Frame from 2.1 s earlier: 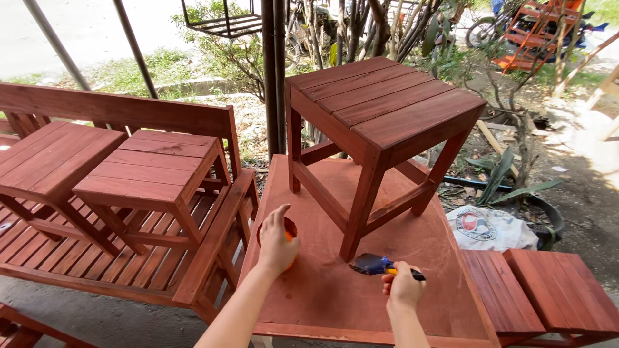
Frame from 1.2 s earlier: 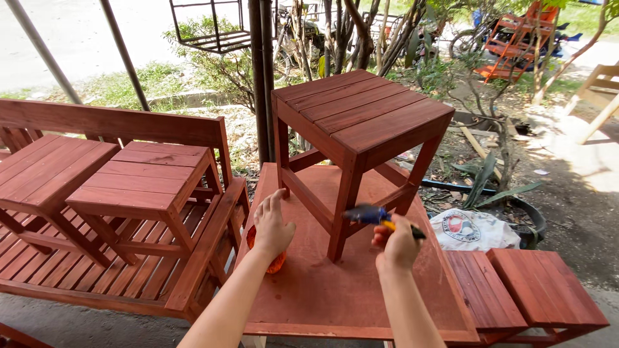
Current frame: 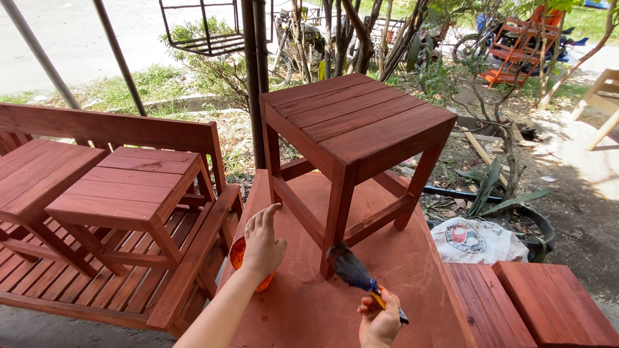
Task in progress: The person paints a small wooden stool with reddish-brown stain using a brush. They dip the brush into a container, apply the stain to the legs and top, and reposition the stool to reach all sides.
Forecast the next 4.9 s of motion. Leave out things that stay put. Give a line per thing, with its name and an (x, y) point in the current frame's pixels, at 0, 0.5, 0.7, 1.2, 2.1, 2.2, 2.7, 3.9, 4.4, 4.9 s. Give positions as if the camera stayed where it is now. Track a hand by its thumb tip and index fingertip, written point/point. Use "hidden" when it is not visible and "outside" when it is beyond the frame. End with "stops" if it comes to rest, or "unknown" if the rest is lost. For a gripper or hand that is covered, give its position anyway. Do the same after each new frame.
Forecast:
paintbrush with yellow and black handle: (368, 284) (354, 287) (349, 283) (382, 221) (308, 279) (310, 280) (324, 234) (260, 244) (257, 250) (259, 259)
left hand: (278, 241)/(276, 205) (270, 243)/(269, 206) (265, 244)/(263, 207) (270, 226)/(266, 188) (246, 242)/(245, 208) (246, 246)/(246, 211) (255, 226)/(252, 188) (227, 249)/(223, 216) (227, 260)/(227, 227) (247, 235)/(246, 213)
right hand: (387, 292)/(380, 288) (364, 288)/(362, 288) (358, 280)/(357, 281) (404, 218)/(400, 220) (307, 285)/(311, 280) (308, 285)/(312, 280) (326, 240)/(327, 232) (271, 230)/(271, 239) (262, 230)/(268, 246) (292, 228)/(294, 235)

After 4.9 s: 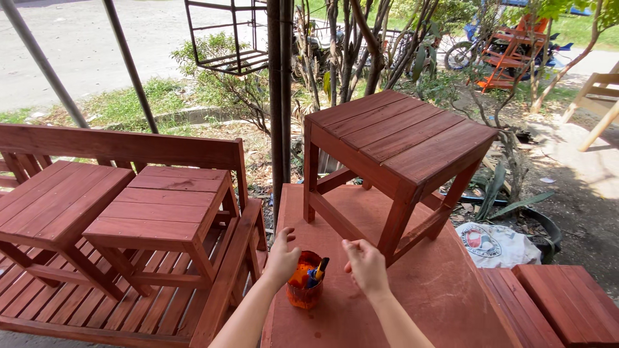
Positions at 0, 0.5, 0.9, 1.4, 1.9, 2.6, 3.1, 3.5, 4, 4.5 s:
reddish-brown wooden stool: (395, 159) (395, 159) (390, 162) (391, 153) (399, 150) (536, 163) outside outside outside outside
left hand: (297, 250)/(291, 228) (338, 164)/(347, 171) (313, 158)/(326, 160) (300, 144)/(317, 143) (316, 126)/(325, 121) (459, 107)/(471, 112) (582, 151)/(596, 156) outside outside outside
right hand: (346, 242)/(346, 249) (499, 218)/(486, 222) (501, 158)/(487, 162) (436, 109)/(414, 124) (446, 105)/(427, 120) outside/(613, 148) outside outside outside outside

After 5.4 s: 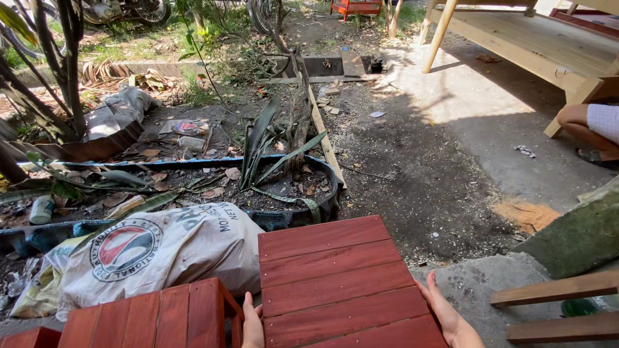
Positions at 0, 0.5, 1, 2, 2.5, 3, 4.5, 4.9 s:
reddish-brown wooden stool: (343, 295) (340, 316) (335, 330) (335, 330) (335, 330) (335, 330) hidden hidden
left hand: (246, 293)/(278, 299) (252, 312)/(280, 319) (246, 287)/(271, 293) (173, 188)/(155, 150) outside unknown
right hand: (435, 274)/(407, 283) (424, 303)/(406, 313) (416, 281)/(422, 274) (353, 237)/(396, 137) outside/(31, 128) unknown

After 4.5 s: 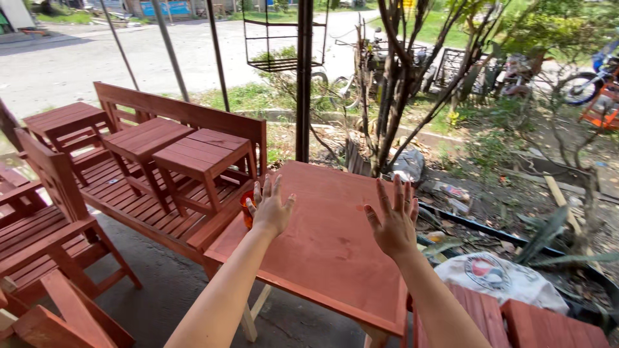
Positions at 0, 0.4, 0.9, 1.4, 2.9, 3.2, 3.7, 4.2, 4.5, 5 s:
reddish-brown wooden stool with dark knot: (204, 166) (204, 166) (204, 166) (204, 166) (208, 136) (234, 120) (313, 135) (350, 149) (354, 149) (345, 143)
left hand: (293, 198)/(277, 176) (234, 172)/(219, 158) (194, 153)/(180, 146) (180, 158)/(172, 151) (176, 111)/(178, 123) (199, 92)/(202, 103) (274, 99)/(281, 109) (311, 111)/(318, 123) (312, 119)/(319, 130) (307, 114)/(316, 125)
right hand: (366, 210)/(378, 181) (286, 164)/(293, 139) (226, 126)/(237, 110) (227, 149)/(241, 139) (248, 116)/(256, 116) (274, 91)/(291, 94) (369, 99)/(380, 104) (414, 110)/(410, 113) (414, 122)/(412, 127) (381, 144)/(395, 140)

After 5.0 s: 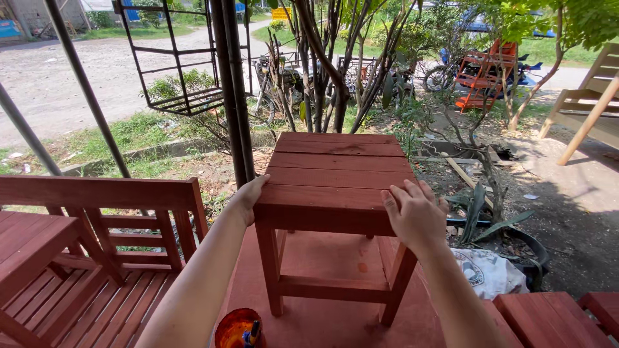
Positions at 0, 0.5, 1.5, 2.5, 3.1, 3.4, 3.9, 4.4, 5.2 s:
reddish-brown wooden stool with dark knot: (337, 205) (347, 210) (356, 209) stops
paintbrush with yellow and black handle: (251, 334) (251, 334) (251, 334) (252, 323) (257, 320) (259, 329) (267, 316) (260, 293) (275, 294)
orange plastic stain container: (240, 332) (240, 332) (240, 332) (261, 324) (263, 332) (265, 339) (263, 316) (257, 300) (267, 292)
left hand: (269, 174)/(281, 183) (272, 176)/(281, 181) (236, 283)/(240, 264) outside/(245, 304) outside/(245, 306) outside/(253, 313) (267, 342)/(240, 297) (259, 329)/(247, 270) (262, 325)/(267, 269)
right hand: (386, 198)/(395, 188) (389, 197)/(400, 185) (278, 273)/(275, 246) (255, 329)/(254, 315) (258, 313)/(272, 310) (257, 323)/(270, 321) (278, 311)/(275, 312) (276, 290)/(269, 287) (289, 301)/(287, 296)

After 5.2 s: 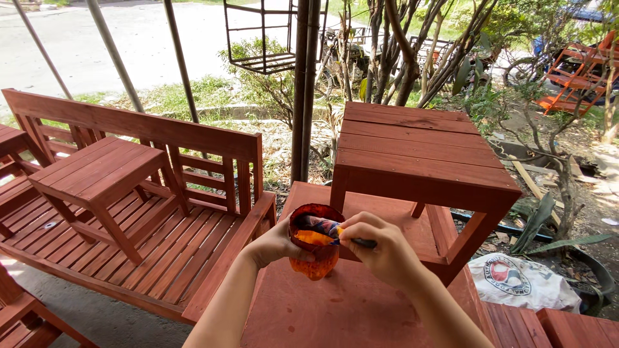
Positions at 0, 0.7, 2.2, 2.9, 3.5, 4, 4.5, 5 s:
paintbrush with yellow and black handle: (336, 231) (347, 225) (352, 229) (343, 236) (330, 265) (351, 242) (377, 217) (502, 231)
orange plastic stain container: (314, 242) (327, 234) (322, 242) (305, 242) (289, 275) stops
left hand: (312, 262)/(321, 219) (321, 259)/(314, 207) (321, 262)/(323, 212) (311, 257)/(302, 217) (296, 293)/(284, 256) (268, 276)/(264, 243) (317, 181)/(328, 180) (317, 177)/(334, 182)
right hand: (344, 243)/(343, 238) (353, 215)/(358, 217) (353, 234)/(359, 228) (351, 242)/(358, 238) (348, 266)/(351, 263) (374, 246)/(376, 244) (377, 229)/(381, 227) (502, 247)/(508, 245)

